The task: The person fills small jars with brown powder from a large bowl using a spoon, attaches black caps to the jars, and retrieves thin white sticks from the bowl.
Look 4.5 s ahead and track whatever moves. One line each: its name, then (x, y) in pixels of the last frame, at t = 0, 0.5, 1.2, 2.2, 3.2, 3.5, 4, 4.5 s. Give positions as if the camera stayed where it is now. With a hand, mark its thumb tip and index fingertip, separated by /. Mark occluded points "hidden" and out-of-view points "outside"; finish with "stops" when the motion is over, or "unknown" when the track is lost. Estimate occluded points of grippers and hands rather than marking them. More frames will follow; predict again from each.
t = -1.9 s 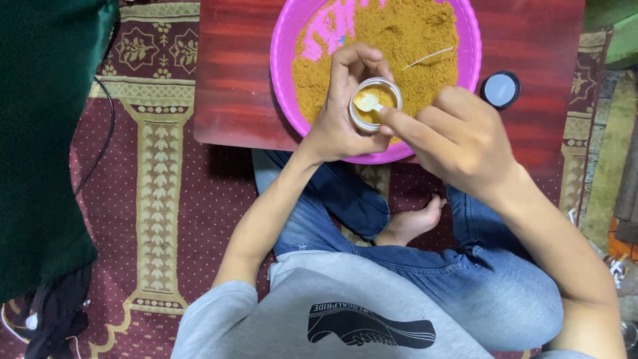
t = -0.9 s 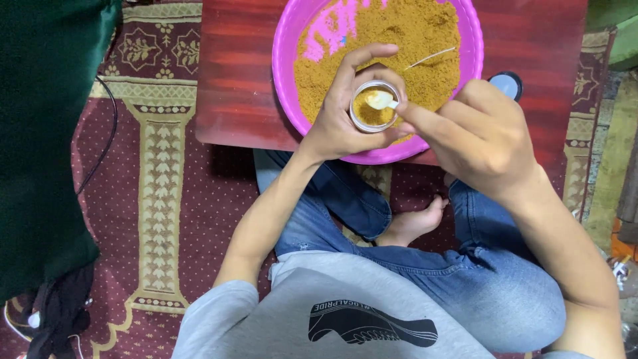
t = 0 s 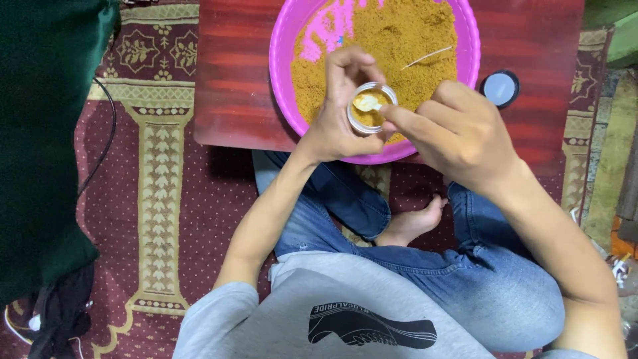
small clear jar of brown powder: (372, 108) (378, 101) (378, 96) (368, 79) (388, 100) (433, 130) (502, 128) (498, 118)
small white plastic spoon: (370, 104) (381, 92) (383, 89) (426, 105) (433, 100) stops
left hand: (390, 128)/(370, 58) (397, 128)/(385, 51) (398, 125)/(390, 41) (385, 92)/(364, 33) (404, 117)/(386, 49) (439, 148)/(436, 91) (498, 149)/(500, 93) (493, 147)/(488, 94)
right hand: (392, 114)/(388, 108) (399, 107)/(393, 100) (400, 104)/(395, 96) (436, 104)/(437, 99) (494, 81)/(501, 62) (487, 103)/(505, 64) (484, 103)/(487, 68) (478, 99)/(476, 68)

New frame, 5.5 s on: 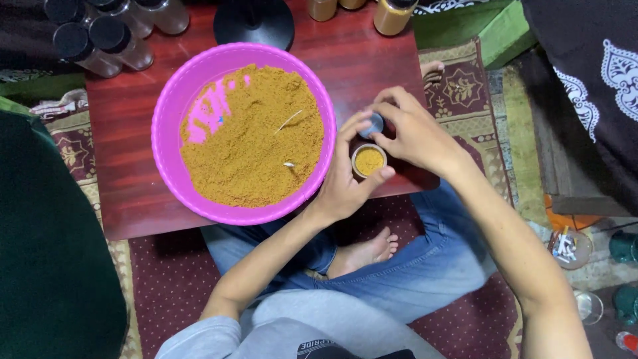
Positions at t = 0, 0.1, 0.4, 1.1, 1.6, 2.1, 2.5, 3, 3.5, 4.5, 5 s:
small clear jar of brown powder: (369, 162) (378, 167) (378, 167) (378, 167) (378, 167) (378, 167) (378, 167) (378, 167) (378, 167) (378, 167) (383, 160)
black jar cap: (371, 125) (371, 128) (372, 117) (376, 115) (352, 125) (353, 122) (357, 134) (360, 143) (359, 143) (368, 140) (390, 157)
translucent white inner lid: (371, 125) (370, 128) (371, 117) (396, 127) (385, 152) (378, 158) (383, 157) (383, 162) (384, 161) (385, 158) hidden
left hand: (393, 168)/(371, 123) (374, 141)/(361, 97) (354, 123)/(342, 93) (390, 134)/(376, 90) (357, 140)/(335, 106) (345, 127)/(349, 99) (369, 152)/(354, 112) (371, 158)/(357, 126) (370, 154)/(351, 125) (381, 134)/(380, 111) (379, 177)/(387, 106)
right hand: (376, 140)/(369, 112) (375, 149)/(362, 109) (375, 143)/(367, 90) (411, 107)/(391, 92) (393, 148)/(392, 114) (383, 151)/(380, 119) (383, 156)/(385, 120) (379, 160)/(390, 117) (387, 149)/(395, 110) (402, 137)/(411, 104) (379, 173)/(393, 113)

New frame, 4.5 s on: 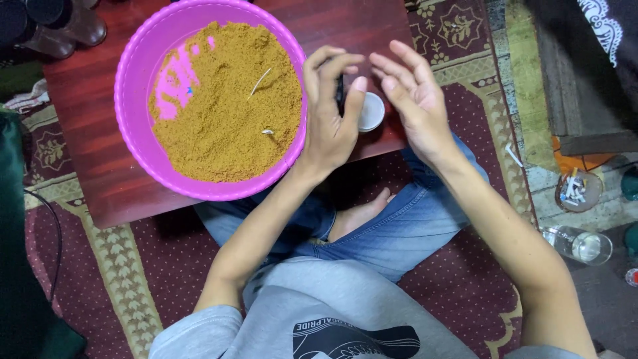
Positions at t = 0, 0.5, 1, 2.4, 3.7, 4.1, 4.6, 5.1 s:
small clear jar of brown powder: (368, 117) (364, 115) (360, 114) (369, 125) (328, 105) (324, 95) (320, 100) (319, 98)
black jar cap: (340, 92) (369, 108) (372, 107) (377, 116) (343, 90) (338, 80) (333, 81) (327, 83)
left hand: (362, 85)/(357, 57) (369, 134)/(362, 49) (390, 132)/(341, 74) (388, 140)/(368, 85) (347, 126)/(285, 46) (348, 107)/(283, 37) (362, 110)/(274, 37) (346, 114)/(277, 37)
right hand: (386, 85)/(394, 44) (364, 130)/(371, 57) (375, 139)/(370, 78) (375, 142)/(367, 96) (330, 129)/(350, 57) (328, 117)/(351, 56) (322, 128)/(342, 29) (320, 124)/(334, 31)

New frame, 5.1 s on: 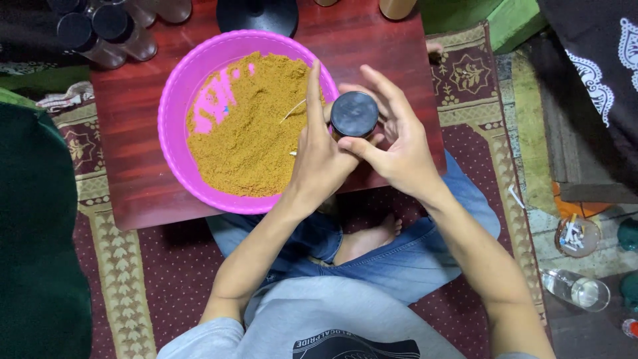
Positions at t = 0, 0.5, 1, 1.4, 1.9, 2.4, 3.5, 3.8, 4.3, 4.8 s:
small clear jar of brown powder: (352, 128) (337, 125) (336, 119) (347, 127) (366, 127) (363, 126) (356, 121) (364, 99) (339, 44) (335, 40)
black jar cap: (354, 114) (337, 112) (335, 103) (348, 115) (370, 102) (367, 104) (357, 106) (372, 78) (339, 21) (335, 18)
left hand: (364, 142)/(311, 68) (366, 134)/(296, 55) (374, 113)/(333, 72) (372, 147)/(358, 57) (396, 119)/(376, 68) (392, 124)/(372, 59) (389, 127)/(365, 70) (373, 118)/(345, 53) (350, 59)/outside (346, 47)/outside
right hand: (343, 149)/(366, 69) (328, 147)/(344, 77) (331, 158)/(341, 83) (345, 170)/(333, 127) (352, 126)/(356, 111) (343, 128)/(353, 100) (354, 152)/(354, 78) (355, 121)/(375, 61) (346, 54)/(345, 5) (344, 53)/outside

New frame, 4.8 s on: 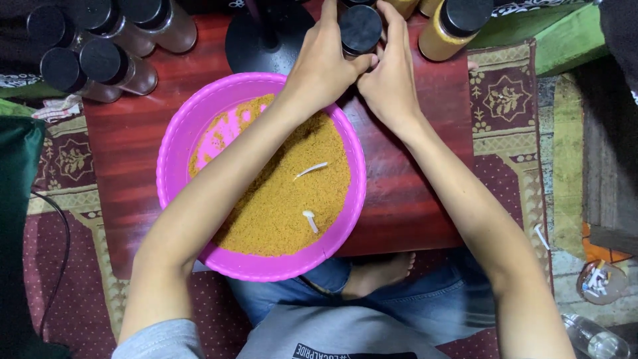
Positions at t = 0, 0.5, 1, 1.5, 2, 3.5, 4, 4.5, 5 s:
small clear jar of brown powder: (357, 52) (360, 48) (350, 33) stops
thin white stick-like spoon: (312, 169) (312, 169) (312, 169) (312, 169) (312, 169) (312, 169) (312, 169) (312, 169) (308, 156)
left hand: (369, 61)/outside (378, 58)/outside (219, 118)/(260, 45) (274, 180)/(279, 104) (267, 213)/(264, 126) (188, 180)/(212, 109) (264, 180)/(258, 110) (197, 129)/(209, 54) (275, 198)/(275, 109)
right hand: (365, 65)/(379, 2) (362, 70)/outside (246, 177)/(223, 91) (266, 124)/(247, 53) (279, 124)/(266, 70) (252, 140)/(242, 91) (275, 154)/(239, 88) (234, 183)/(227, 118) (284, 105)/(264, 47)

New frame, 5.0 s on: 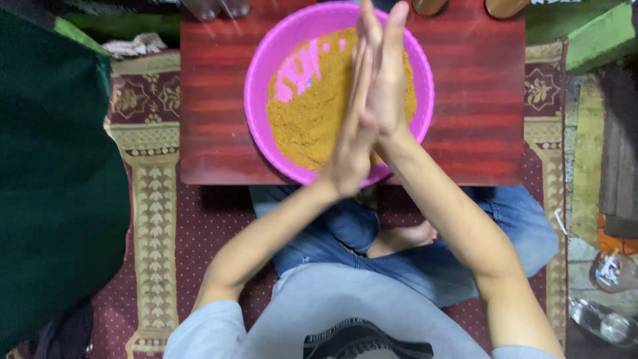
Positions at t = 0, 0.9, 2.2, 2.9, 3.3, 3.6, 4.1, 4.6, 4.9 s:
small white plastic spoon: hidden hidden (347, 88) (331, 83) (321, 80) (314, 77) (317, 44) (297, 103) (272, 88)
thin white stick-like spoon: (382, 93) (368, 102) (396, 46) (382, 46) (370, 74) (354, 51) (358, 50) (352, 45) (357, 49)
left hand: (368, 119)/(367, 52) (349, 123)/(353, 121) (343, 93)/(348, 86) (344, 89)/(348, 84) (332, 67)/(338, 60) (319, 81)/(321, 74) (316, 62)/(322, 55) (293, 110)/(294, 102) (277, 97)/(276, 88)
right hand: (402, 29)/outside (384, 100)/(375, 99) (412, 54)/(406, 47) (404, 56)/(392, 43) (395, 81)/(382, 69) (379, 58)/(368, 51) (387, 60)/(374, 52) (370, 52)/(361, 45) (376, 57)/(364, 47)

